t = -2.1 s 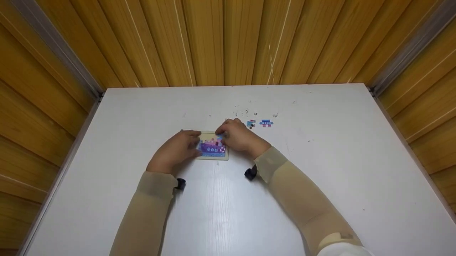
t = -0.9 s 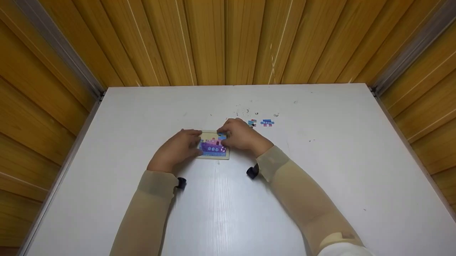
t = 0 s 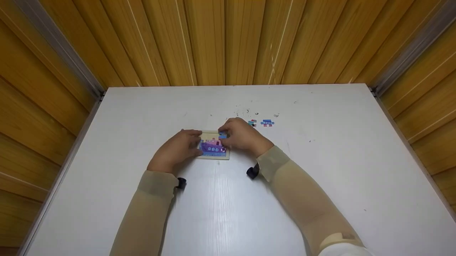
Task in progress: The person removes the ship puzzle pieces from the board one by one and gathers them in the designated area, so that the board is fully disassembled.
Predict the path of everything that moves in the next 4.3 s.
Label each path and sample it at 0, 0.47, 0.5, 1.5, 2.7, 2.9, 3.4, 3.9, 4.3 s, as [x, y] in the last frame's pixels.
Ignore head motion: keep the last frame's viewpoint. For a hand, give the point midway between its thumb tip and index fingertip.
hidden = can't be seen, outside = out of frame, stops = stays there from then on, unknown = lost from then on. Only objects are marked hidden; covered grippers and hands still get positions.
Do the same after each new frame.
light blue corner puzzle piece: [223, 136] [224, 129] [224, 128] [272, 118] [284, 122] [284, 122] [285, 122] [284, 122] hidden
right hand: [223, 139] [227, 134] [227, 133] [276, 122] [288, 126] [288, 127] [289, 127] [287, 124] [267, 117]

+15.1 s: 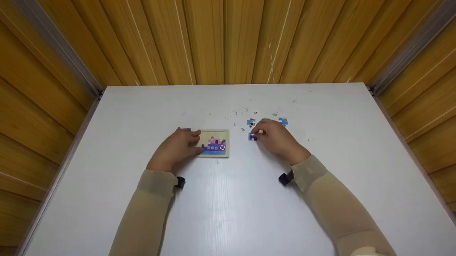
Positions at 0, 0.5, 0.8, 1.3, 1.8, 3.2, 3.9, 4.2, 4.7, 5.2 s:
pink and purple ship cabin puzzle piece: [212, 143] [212, 143] [212, 143] [212, 143] [212, 143] [212, 143] [212, 144] [212, 144] [217, 139] [251, 131]
right hand: [257, 137] [229, 128] [217, 126] [213, 138] [216, 142] [215, 142] [216, 143] [217, 143] [223, 141] [255, 134]

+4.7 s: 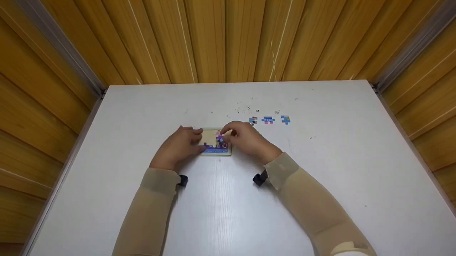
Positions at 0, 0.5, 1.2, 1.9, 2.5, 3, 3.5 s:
pink and purple ship cabin puzzle piece: [219, 137] [253, 129] [266, 123] [267, 128] [269, 133] stops
right hand: [226, 139] [258, 132] [272, 129] [274, 133] [275, 139] stops

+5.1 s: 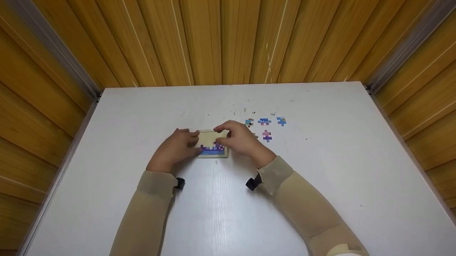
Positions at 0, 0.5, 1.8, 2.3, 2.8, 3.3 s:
purple ship stern puzzle piece with lifebuoy: [219, 144] [219, 143] [219, 144] [218, 142] [218, 140] [231, 125]
right hand: [219, 137] [220, 145] [222, 145] [222, 143] [221, 140] [234, 128]

